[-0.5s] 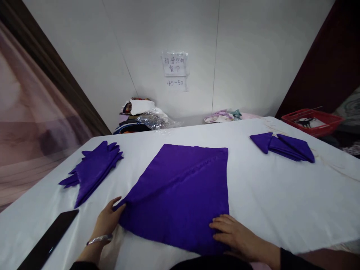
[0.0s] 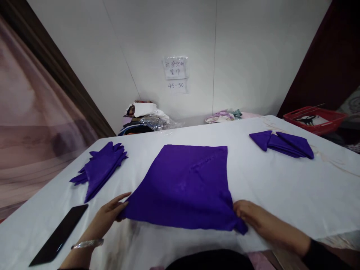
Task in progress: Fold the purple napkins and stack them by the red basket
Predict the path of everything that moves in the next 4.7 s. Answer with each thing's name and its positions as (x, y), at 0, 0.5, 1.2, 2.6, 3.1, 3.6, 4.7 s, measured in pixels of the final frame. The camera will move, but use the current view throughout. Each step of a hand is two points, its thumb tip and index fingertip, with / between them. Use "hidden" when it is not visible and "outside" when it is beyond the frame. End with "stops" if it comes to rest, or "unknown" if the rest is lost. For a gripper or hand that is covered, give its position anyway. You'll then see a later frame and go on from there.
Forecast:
purple cloth napkin: (187, 185) (218, 183) (214, 189) (195, 147) (200, 192) (187, 184) (180, 178)
left hand: (131, 202)/(133, 196) (199, 203)/(203, 201) (173, 192)/(181, 190) unknown
right hand: (244, 214)/(240, 220) (217, 241)/(208, 196) (241, 214)/(243, 226) (258, 148)/(250, 147) (254, 216)/(256, 223) (203, 151)/(204, 154) (182, 148)/(183, 150)

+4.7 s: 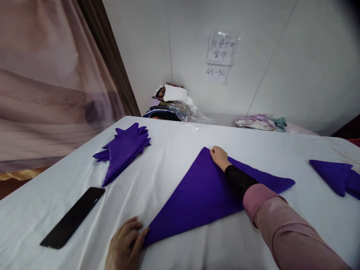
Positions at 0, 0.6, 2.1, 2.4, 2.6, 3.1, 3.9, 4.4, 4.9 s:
purple cloth napkin: (207, 191) (206, 190) (220, 192) stops
left hand: (146, 231)/(146, 235) (145, 230)/(143, 240) (146, 227)/(142, 234) (149, 224)/(146, 216) (194, 219)/(191, 200) (209, 212)/(205, 191) (206, 213)/(204, 191) (207, 214)/(204, 191) (210, 213)/(206, 191)
right hand: (211, 150)/(212, 153) (211, 150)/(212, 152) (217, 182)/(218, 166) (228, 186)/(230, 172) (228, 185)/(230, 171) (237, 186)/(238, 171) unknown

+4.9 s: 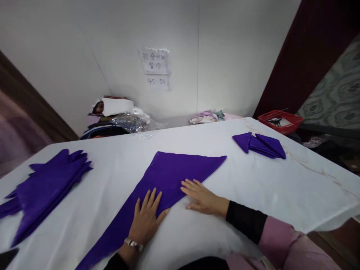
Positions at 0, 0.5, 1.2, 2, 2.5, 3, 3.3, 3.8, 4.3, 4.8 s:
left hand: (167, 209)/(162, 192) (170, 210)/(164, 192) (188, 212)/(181, 191) (167, 243)/(155, 216) (150, 256)/(135, 232) outside/(106, 254) outside/(91, 267) (166, 234)/(152, 211) (162, 227)/(152, 207) (139, 234)/(125, 220)
right hand: (188, 206)/(182, 186) (210, 185)/(207, 172) (182, 220)/(173, 204) (183, 220)/(175, 205) (184, 220)/(176, 205) (184, 220)/(176, 205) (184, 220)/(176, 206) (183, 221)/(175, 205) (180, 223)/(172, 207) (180, 224)/(173, 206)

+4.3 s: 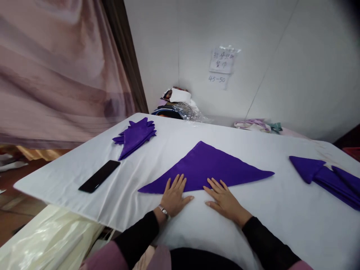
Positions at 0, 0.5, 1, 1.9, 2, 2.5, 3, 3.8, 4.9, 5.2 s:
left hand: (193, 197)/(187, 179) (176, 191)/(168, 176) (193, 160)/(189, 156) (208, 170)/(206, 161) (209, 178)/(208, 166) unknown

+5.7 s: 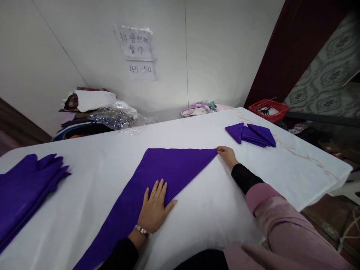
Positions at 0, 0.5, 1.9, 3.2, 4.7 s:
left hand: (174, 201)/(167, 183) (174, 201)/(168, 182) (175, 200)/(167, 183) (174, 201)/(167, 183) (154, 213)/(148, 195)
right hand: (218, 151)/(217, 151) (220, 149)/(219, 150) (212, 159)/(212, 161) (221, 150)/(221, 152) (203, 172)/(202, 160)

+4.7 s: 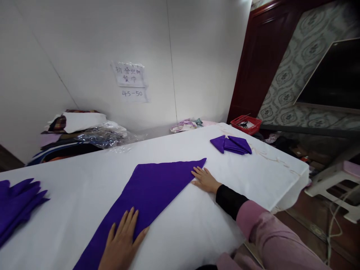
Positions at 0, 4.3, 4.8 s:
right hand: (192, 182)/(191, 172) (201, 165)/(201, 159) (178, 191)/(176, 178)

